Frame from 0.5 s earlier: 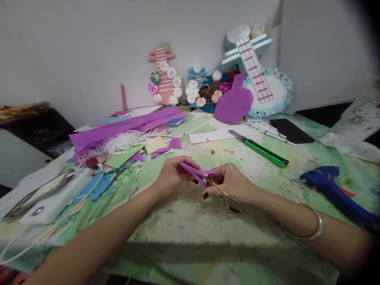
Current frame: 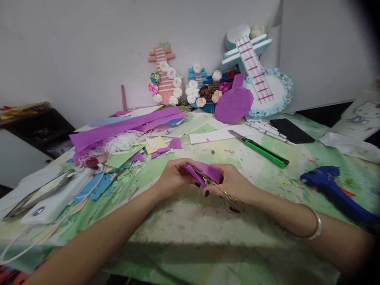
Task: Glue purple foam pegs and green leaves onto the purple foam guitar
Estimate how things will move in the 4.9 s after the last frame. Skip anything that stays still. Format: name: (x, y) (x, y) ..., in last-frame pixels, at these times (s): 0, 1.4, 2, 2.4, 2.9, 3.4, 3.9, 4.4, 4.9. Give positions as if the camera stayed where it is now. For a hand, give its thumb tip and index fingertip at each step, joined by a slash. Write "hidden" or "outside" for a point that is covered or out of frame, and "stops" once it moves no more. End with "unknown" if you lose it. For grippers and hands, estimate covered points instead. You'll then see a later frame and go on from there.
gold-handled scissors: (214, 184) (222, 160) (219, 176) (218, 175) (217, 174) (217, 174) (216, 172) (223, 157) (222, 155)
small purple foam piece: (195, 174) (175, 144) (197, 158) (197, 156) (198, 158) (197, 157) (195, 159) (193, 161) (186, 158)
wide purple foam scrap: (210, 172) (169, 146) (155, 150) stops
left hand: (203, 180)/(200, 172) (174, 145)/(174, 140) (196, 164)/(196, 164) (198, 162)/(198, 165) (199, 163)/(199, 166) (199, 162)/(198, 166) (199, 162)/(198, 167) (199, 164)/(197, 162) (191, 160)/(190, 157)
right hand: (199, 193)/(207, 183) (210, 165)/(213, 168) (205, 180)/(210, 180) (204, 177)/(211, 182) (204, 178)/(212, 184) (203, 178)/(222, 183) (203, 178)/(222, 184) (213, 162)/(220, 161) (223, 161)/(223, 151)

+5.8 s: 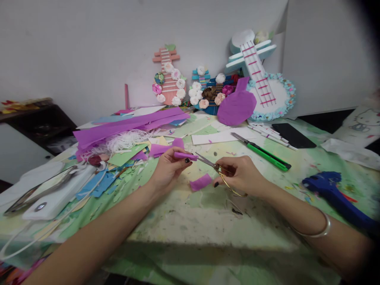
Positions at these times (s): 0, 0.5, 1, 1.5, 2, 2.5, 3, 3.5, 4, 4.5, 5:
small purple foam piece: (185, 156) (185, 157) (185, 157) (185, 158) (190, 163) (191, 161) (189, 157) (190, 157) stops
left hand: (192, 160)/(186, 154) (192, 160)/(186, 155) (190, 162)/(186, 155) (190, 162)/(187, 155) (193, 168)/(190, 162) (196, 167)/(192, 156) (194, 164)/(190, 153) (195, 165)/(191, 155) (196, 166)/(191, 156) stops

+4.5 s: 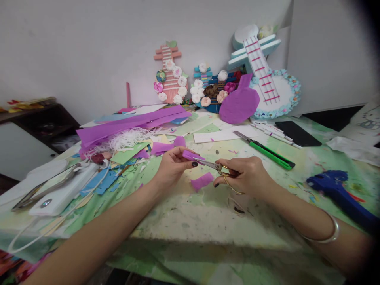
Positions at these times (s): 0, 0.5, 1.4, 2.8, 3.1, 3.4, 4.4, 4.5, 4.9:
gold-handled scissors: (218, 166) (218, 167) (218, 168) (218, 168) (217, 168) (217, 168) (217, 168) (217, 169) (225, 160)
small purple foam piece: (192, 156) (193, 157) (194, 158) (195, 158) (195, 159) (195, 160) (198, 163) (198, 163) (197, 160)
left hand: (198, 164)/(193, 155) (199, 165)/(195, 155) (200, 166)/(196, 157) (201, 167)/(197, 156) (201, 167)/(196, 157) (201, 168)/(197, 157) (202, 169)/(200, 160) (203, 169)/(201, 160) (201, 167)/(197, 155)
right hand: (215, 180)/(217, 168) (214, 180)/(218, 170) (213, 182)/(219, 173) (212, 183)/(216, 172) (212, 184)/(216, 171) (212, 182)/(216, 171) (211, 183)/(217, 172) (211, 184)/(217, 173) (214, 169)/(225, 168)

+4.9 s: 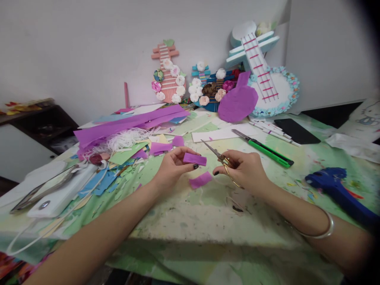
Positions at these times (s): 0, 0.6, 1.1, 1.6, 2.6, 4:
gold-handled scissors: (223, 159) (219, 168) (218, 168) (222, 166) stops
small purple foam piece: (195, 159) (202, 171) (206, 172) (197, 163) (198, 167) (197, 163)
left hand: (198, 166)/(194, 154) (205, 180)/(197, 168) (208, 175)/(201, 173) (202, 169)/(200, 165) (203, 172)/(201, 170) (200, 167)/(203, 167)
right hand: (211, 169)/(223, 167) (210, 177)/(208, 172) (209, 179)/(211, 178) (217, 178)/(222, 169) (218, 177)/(222, 166) (214, 180)/(221, 172)

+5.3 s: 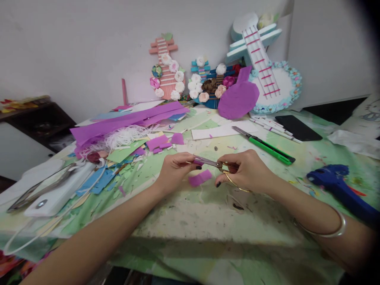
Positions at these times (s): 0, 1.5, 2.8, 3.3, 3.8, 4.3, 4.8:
gold-handled scissors: (220, 165) (218, 169) (223, 165) (223, 166) (232, 153) (235, 143) (239, 140)
small purple foam piece: (198, 162) (194, 164) (199, 167) (198, 167) (199, 162) (197, 174) (192, 167)
short purple foam strip: (200, 178) (200, 178) (200, 178) (200, 178) (200, 178) (208, 176) (195, 177)
left hand: (199, 166)/(203, 165) (194, 164)/(195, 166) (201, 166)/(208, 166) (200, 167)/(207, 167) (200, 164)/(203, 163) (203, 180)/(204, 178) (195, 172)/(194, 173)
right hand: (214, 178)/(221, 172) (206, 178)/(222, 179) (212, 178)/(223, 170) (213, 180)/(224, 172) (218, 162)/(232, 161) (237, 150)/(237, 141) (240, 147)/(239, 138)

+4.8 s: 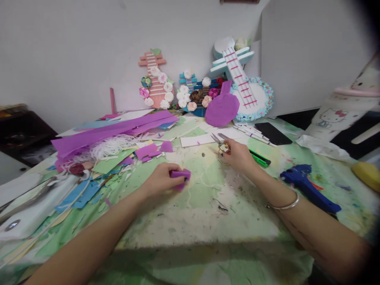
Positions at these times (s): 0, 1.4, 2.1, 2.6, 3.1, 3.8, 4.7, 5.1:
small purple foam piece: (180, 173) (194, 170) (194, 170) stops
short purple foam strip: (182, 183) (146, 162) stops
left hand: (182, 178)/(182, 180) (191, 171)/(195, 170) (192, 171)/(190, 170) (192, 172)/(192, 170) (194, 172)/(192, 172) (194, 174)/(189, 167) (193, 174)/(190, 172) (191, 173)/(190, 171)
right hand: (224, 152)/(223, 144) (199, 171)/(200, 168) (198, 172)/(199, 169) (197, 173)/(197, 170) (196, 173)/(196, 171) (195, 173)/(198, 169) (199, 175)/(197, 176) (200, 173)/(200, 171)

